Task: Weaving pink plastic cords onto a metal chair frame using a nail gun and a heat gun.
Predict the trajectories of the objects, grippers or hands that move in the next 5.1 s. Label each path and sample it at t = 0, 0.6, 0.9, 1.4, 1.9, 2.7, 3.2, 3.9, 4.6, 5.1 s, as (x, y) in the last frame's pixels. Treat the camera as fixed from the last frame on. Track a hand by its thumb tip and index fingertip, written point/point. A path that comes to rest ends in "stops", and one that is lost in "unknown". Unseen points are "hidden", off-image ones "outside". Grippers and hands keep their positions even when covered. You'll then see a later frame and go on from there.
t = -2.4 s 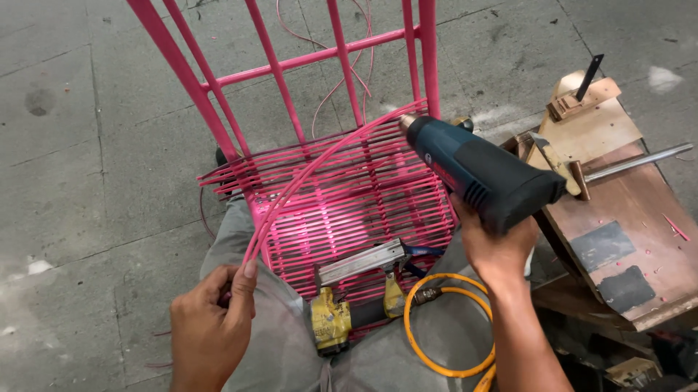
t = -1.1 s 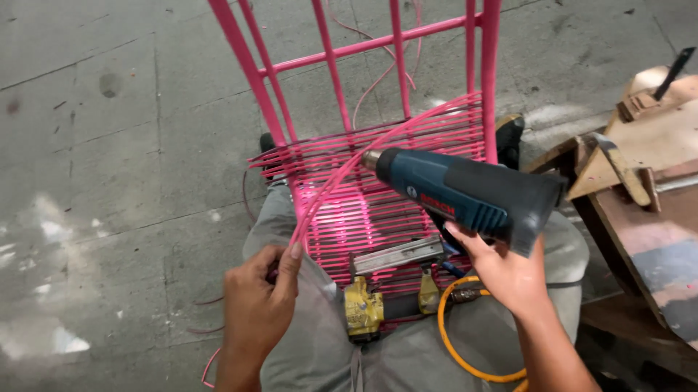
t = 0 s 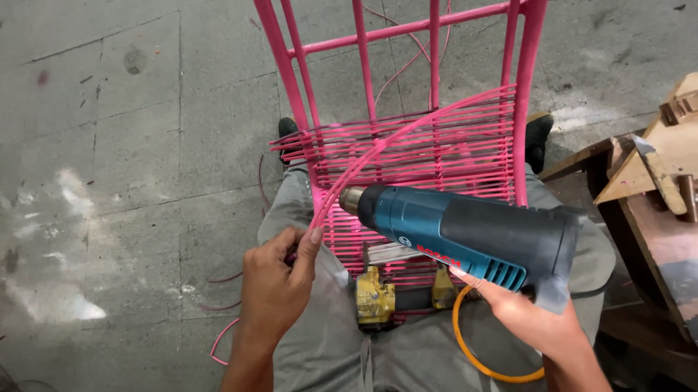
blue and black heat gun: (458, 231) (522, 167) (514, 178) (620, 162) outside outside outside outside stops
pink plastic cord: (376, 152) (376, 145) (371, 144) (419, 163) (365, 169) (383, 169) (383, 169) (383, 169) (384, 140) (422, 115)
pink plastic cord: (369, 150) (370, 142) (366, 141) (372, 151) (347, 173) (344, 58) stops
left hand: (318, 229)/(315, 244) (313, 230)/(313, 246) (308, 231)/(305, 249) (295, 224)/(291, 209) (380, 158)/(377, 166) (315, 150)/(333, 177) (335, 222)/(333, 215) (416, 209)/(415, 217) (419, 145)/(411, 126) (412, 119)/(413, 118)
right hand: (460, 276)/(475, 240) (505, 212)/(523, 179) (495, 217)/(513, 184) (556, 192)/(585, 179) outside outside outside (418, 207)/(417, 200) (425, 143)/(428, 138) (441, 121)/(444, 120)

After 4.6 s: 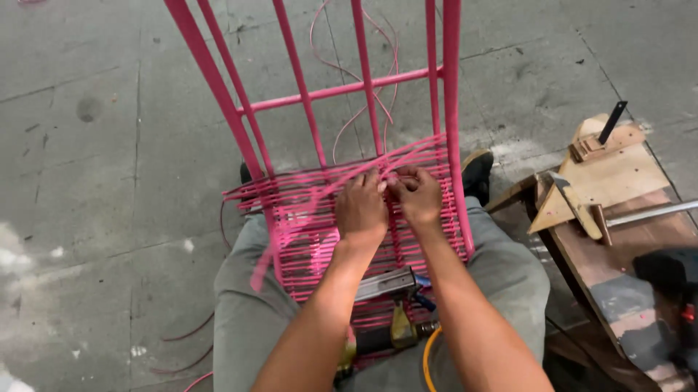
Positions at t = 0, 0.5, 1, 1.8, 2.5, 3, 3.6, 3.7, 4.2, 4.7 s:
yellow nail gun with orange hose: (373, 329) (373, 329) (373, 329) (352, 318) (352, 318) (356, 317) (408, 211) (409, 190) (398, 176) (397, 178)
pink plastic cord: (351, 177) (385, 154) (306, 182) (384, 141) (387, 143) (387, 142) (389, 139) (388, 139) (397, 139) (398, 141)
left hand: (382, 184)/(374, 166) (375, 161)/(376, 160) (362, 147)/(364, 147) (362, 143)/(366, 143) (371, 151)/(367, 153) (364, 150)/(368, 149) (364, 145)/(367, 136) (362, 143)/(365, 136) stops
right hand: (390, 180)/(392, 175) (402, 161)/(406, 159) (363, 265)/(365, 259) (353, 310)/(350, 294) (351, 326)/(350, 311) (351, 342)/(339, 294) (385, 246)/(395, 230) (392, 215)/(400, 217) (387, 202)/(385, 188) (385, 203)/(383, 186)

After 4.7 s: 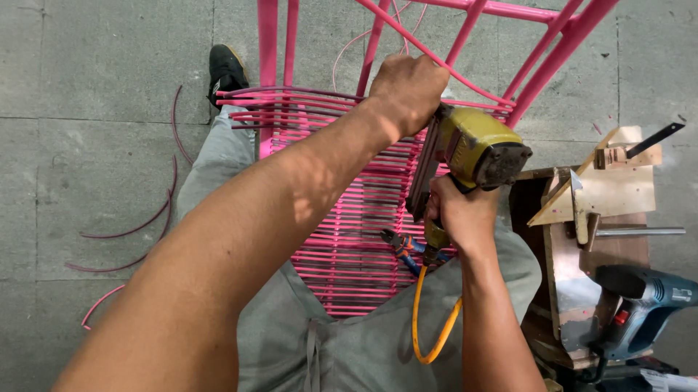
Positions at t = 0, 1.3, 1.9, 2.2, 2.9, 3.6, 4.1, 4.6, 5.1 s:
yellow nail gun with orange hose: (471, 158) (482, 180) (470, 154) (469, 152) (466, 151) (488, 196) (471, 205) (390, 186) (373, 160)
pink plastic cord: (452, 102) (450, 99) (449, 98) (447, 98) (447, 97) (448, 89) (375, 86) (353, 90) (359, 96)
pink metal chair frame: (390, 124) (390, 124) (390, 124) (390, 124) (390, 124) (390, 124) (398, 111) (379, 116) (365, 119)
left hand: (426, 86)/(425, 89) (424, 91)/(428, 85) (424, 83)/(425, 82) (426, 84)/(420, 88) (430, 79)/(432, 74) (425, 82)/(430, 73) (365, 90)/(362, 86) (338, 78)/(341, 83) (343, 91)/(342, 93)
right hand: (437, 180)/(439, 158) (444, 199)/(450, 202) (437, 175)/(442, 157) (438, 175)/(443, 154) (436, 174)/(437, 173) (448, 213)/(449, 225) (432, 220)/(439, 220) (363, 211)/(369, 213) (354, 189)/(350, 196)

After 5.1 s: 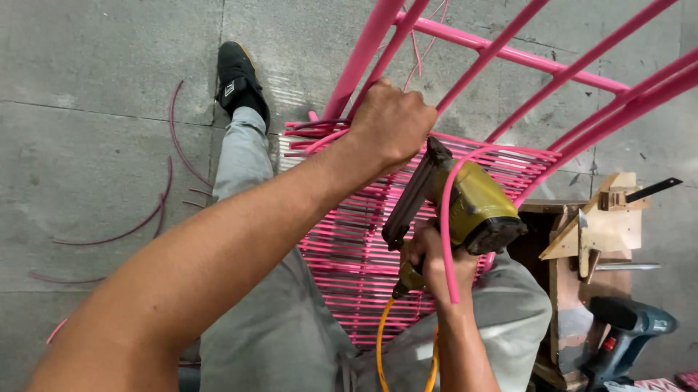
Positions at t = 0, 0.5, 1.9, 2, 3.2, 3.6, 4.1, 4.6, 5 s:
yellow nail gun with orange hose: (458, 207) (451, 199) (450, 198) (452, 198) (441, 243) (415, 235) (394, 205) (395, 187) (390, 183)
pink plastic cord: (436, 135) (443, 138) (434, 135) (432, 136) (401, 122) (405, 115) (414, 124) stops
pink metal chair frame: (436, 158) (437, 158) (437, 158) (437, 158) (447, 156) stops
left hand: (421, 127)/(415, 127) (423, 134)/(418, 128) (422, 127)/(415, 128) (418, 129)/(411, 131) (355, 114)/(340, 113) (351, 100)/(343, 95) (342, 99)/(334, 74) (335, 101)/(340, 79) (341, 104)/(342, 74)
right hand: (424, 229)/(421, 236) (417, 222)/(425, 194) (414, 221)/(415, 231) (415, 219)/(417, 221) (404, 257)/(407, 255) (386, 254)/(387, 261) (358, 226)/(362, 232) (363, 205)/(367, 212) (361, 205)/(364, 181)

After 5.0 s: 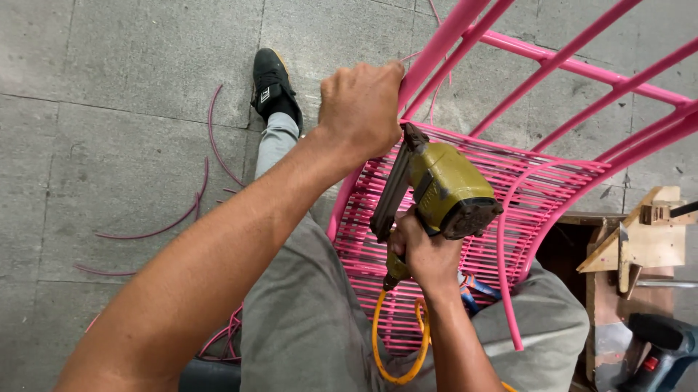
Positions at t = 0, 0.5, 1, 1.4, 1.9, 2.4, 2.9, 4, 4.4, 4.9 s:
yellow nail gun with orange hose: (438, 196) (435, 194) (429, 193) (441, 233) (416, 313) (480, 358) (480, 358) (435, 332) (607, 316) (640, 247)
pink plastic cord: (453, 135) (453, 133) (456, 131) (454, 121) (520, 145) (463, 137) stops
pink plastic cord: (515, 183) (515, 183) (515, 183) (515, 183) (515, 183) (541, 198) (497, 158) (509, 146) (516, 144) (409, 136)
pink metal chair frame: (491, 166) (491, 166) (491, 166) (493, 158) (524, 180) (488, 168) stops
left hand: (389, 115)/(391, 86) (388, 114)/(392, 84) (392, 111)/(395, 80) (386, 97)/(389, 80) (447, 161)/(431, 145) (666, 263)/(652, 250) (572, 192)/(557, 188) (537, 166)/(536, 157) (542, 160)/(542, 149) (542, 150)/(542, 142)
right hand: (403, 216)/(408, 192) (401, 215)/(406, 193) (392, 211)/(394, 220) (422, 248)/(433, 222) (401, 327)/(406, 272) (600, 238)/(579, 230) (557, 175)/(540, 175) (418, 343)/(395, 286) (570, 348)/(555, 293) (562, 254)/(569, 223)

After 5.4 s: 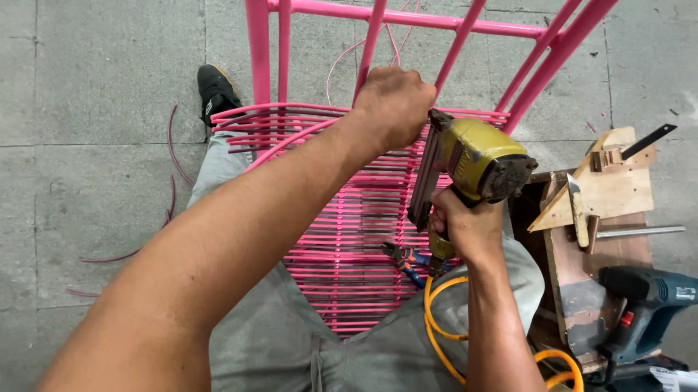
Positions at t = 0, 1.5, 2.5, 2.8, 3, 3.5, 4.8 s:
yellow nail gun with orange hose: (469, 169) (467, 250) (387, 200) (380, 187) (377, 185) (374, 184) (389, 241)
pink plastic cord: (329, 123) (403, 100) (370, 114) (380, 120) (386, 122) (387, 123) (377, 110)
pink metal chair frame: (387, 131) (387, 131) (395, 137) (406, 143) stops
left hand: (411, 114)/(416, 105) (386, 110)/(391, 107) (333, 119)/(331, 118) (335, 128)/(332, 127) (335, 129)/(333, 126) (336, 130)/(333, 129) (296, 117)/(285, 117)
right hand: (436, 193)/(439, 168) (430, 252)/(437, 250) (362, 215)/(366, 227) (359, 208)/(361, 219) (357, 207)/(360, 220) (354, 206)/(358, 211) (362, 255)/(366, 262)

